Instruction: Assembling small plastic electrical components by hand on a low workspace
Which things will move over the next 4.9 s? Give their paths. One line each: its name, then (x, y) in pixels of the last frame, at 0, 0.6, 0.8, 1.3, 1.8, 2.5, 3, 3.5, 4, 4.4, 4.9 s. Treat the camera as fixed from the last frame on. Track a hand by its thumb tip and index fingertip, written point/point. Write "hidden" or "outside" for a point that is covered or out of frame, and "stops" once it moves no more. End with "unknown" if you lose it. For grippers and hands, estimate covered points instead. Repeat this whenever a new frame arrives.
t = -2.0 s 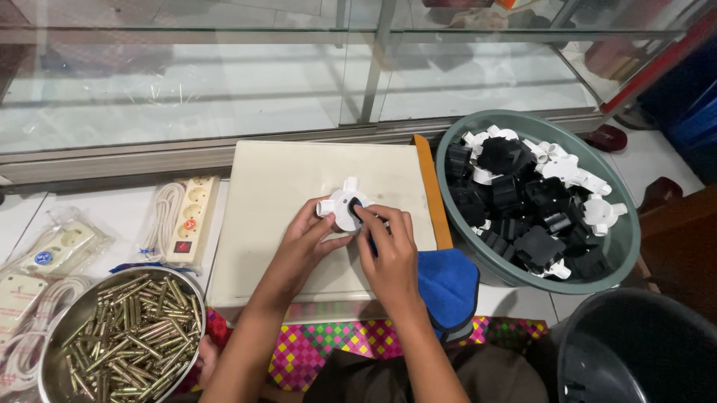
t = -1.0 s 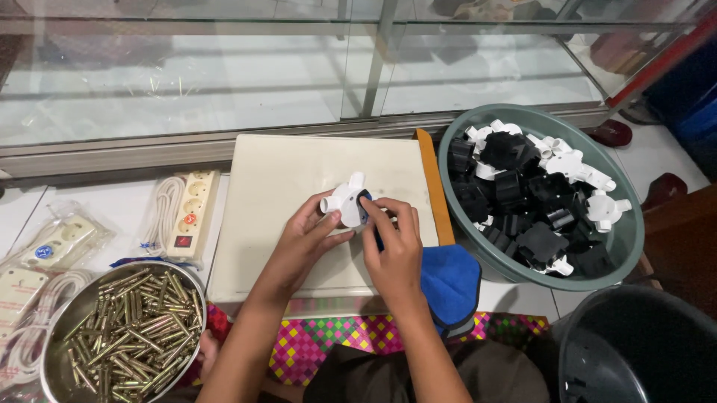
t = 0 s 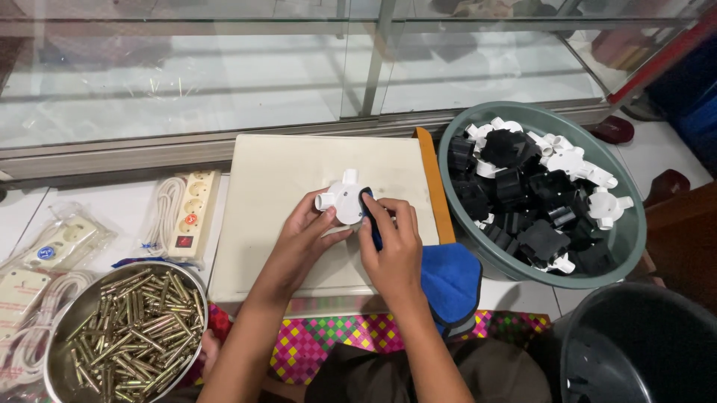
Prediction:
left hand: (333, 207)/(339, 190) (325, 203)/(332, 189) (326, 203)/(333, 188) (338, 212)/(344, 194) (325, 204)/(334, 191) (331, 216)/(336, 201) (332, 211)/(336, 202) (321, 211)/(325, 204) (335, 220)/(335, 210) stops
right hand: (368, 218)/(362, 197) (358, 228)/(344, 213) (363, 222)/(352, 203) (364, 222)/(355, 200) (359, 229)/(341, 217) (370, 220)/(360, 198) (358, 228)/(342, 216) (363, 224)/(351, 207) (362, 226)/(350, 207) (357, 229)/(341, 219) (367, 220)/(362, 198)

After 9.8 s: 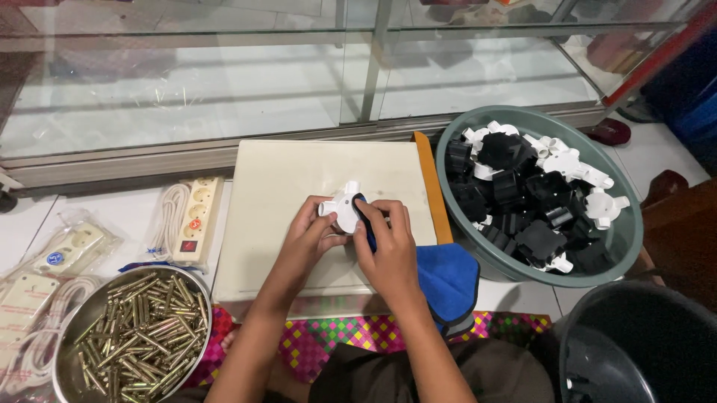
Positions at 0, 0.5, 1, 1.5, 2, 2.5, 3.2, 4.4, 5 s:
white round junction box: (344, 208) (344, 199) (329, 212) (334, 226) (338, 224) (332, 210) (339, 221) stops
left hand: (333, 213)/(339, 204) (331, 209)/(339, 198) (308, 203)/(326, 188) (327, 207)/(345, 191) (336, 208)/(353, 204) (326, 200)/(332, 181) (335, 214)/(344, 185) (335, 209)/(348, 186) (329, 205)/(342, 186)
right hand: (361, 222)/(356, 203) (354, 229)/(338, 214) (374, 219)/(367, 203) (349, 226)/(347, 218) (356, 220)/(353, 210) (341, 234)/(332, 228) (352, 219)/(356, 205) (357, 217)/(355, 213) (357, 221)/(350, 215)

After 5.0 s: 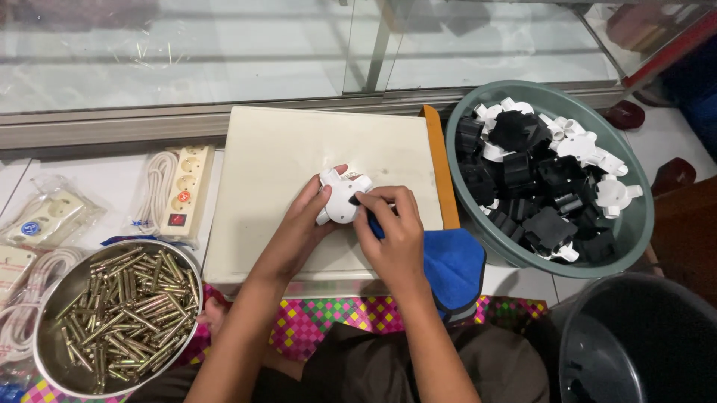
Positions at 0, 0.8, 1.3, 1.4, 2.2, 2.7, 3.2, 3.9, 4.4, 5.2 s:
white round junction box: (343, 197) (337, 192) (345, 204) (345, 205) (349, 214) (359, 205) (431, 278) outside outside (579, 362)
blue cloth with dark trim: (454, 268) (452, 268) (455, 268) (456, 268) (460, 272) (469, 279) (485, 360) outside outside outside
left hand: (332, 186)/(346, 164) (329, 200)/(333, 175) (359, 217)/(361, 184) (360, 220)/(361, 188) (358, 233)/(363, 203) (362, 221)/(366, 190) (431, 292)/(421, 235) outside/(627, 364) outside/(575, 397) (557, 372)/(563, 341)
right hand: (362, 205)/(355, 198) (355, 215)/(345, 209) (379, 200)/(369, 191) (376, 202)/(365, 194) (389, 198)/(382, 189) (428, 197)/(419, 186) (462, 286)/(482, 262) outside outside outside/(590, 367)

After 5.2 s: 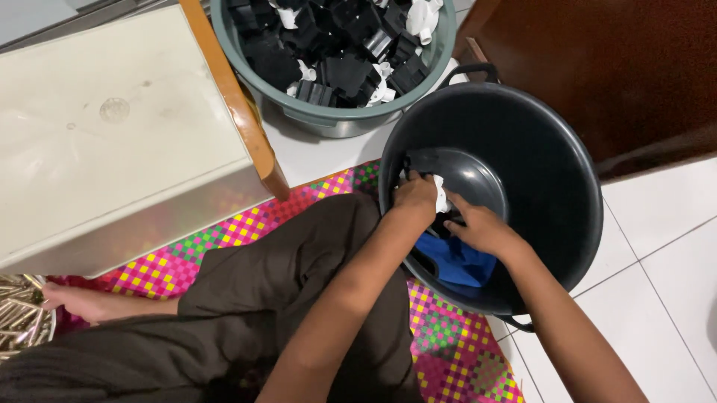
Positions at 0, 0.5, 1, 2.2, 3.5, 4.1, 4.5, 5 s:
white round junction box: (438, 195) (437, 200) (415, 209) stops
blue cloth with dark trim: (457, 262) (458, 260) (470, 260) (291, 145) (259, 150) (192, 138) (159, 135) (161, 135)
black plastic electrical box: (314, 27) (314, 27) (314, 27) (314, 27) (170, 45) (108, 120) (102, 118) (99, 118)
left hand: (420, 211)/(424, 183) (424, 189)/(424, 173) (409, 213)/(413, 199) unknown
right hand: (445, 225)/(441, 194) (445, 232)/(451, 199) (469, 202)/(471, 171) (375, 43)/(394, 30) (269, 38)/(257, 16) (85, 122)/(57, 107) (71, 129)/(49, 121) (73, 119)/(48, 113)

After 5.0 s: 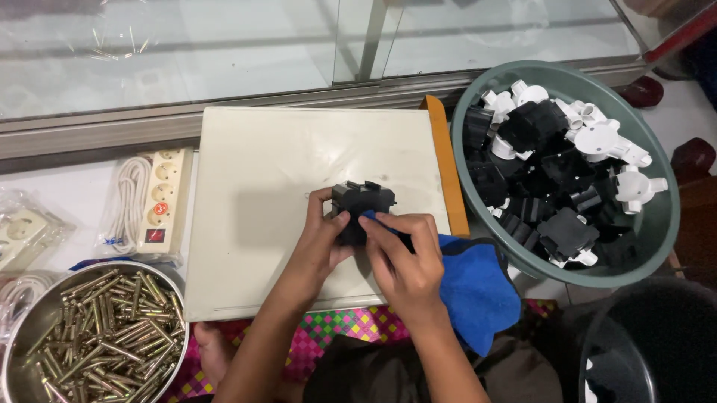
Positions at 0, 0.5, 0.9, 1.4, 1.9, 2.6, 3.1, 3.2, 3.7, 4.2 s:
blue cloth with dark trim: (477, 291) (479, 290) (479, 290) (483, 291) (484, 294) stops
black plastic electrical box: (361, 210) (363, 210) (358, 204) (362, 203) (355, 196) (356, 200) (354, 197) stops
left hand: (346, 212)/(349, 195) (354, 218)/(348, 198) (349, 212)/(344, 174) (350, 213)/(349, 173) (339, 208)/(340, 176) (352, 216)/(348, 177) (347, 211)/(343, 179) (341, 205)/(337, 178) (349, 206)/(342, 167) (345, 206)/(339, 168)
right hand: (372, 226)/(363, 219) (390, 210)/(383, 196) (372, 219)/(365, 205) (383, 215)/(372, 199) (371, 223)/(358, 207) (383, 218)/(380, 193) (376, 222)/(368, 197) (373, 223)/(362, 202) (379, 220)/(368, 201) (372, 221)/(363, 201)

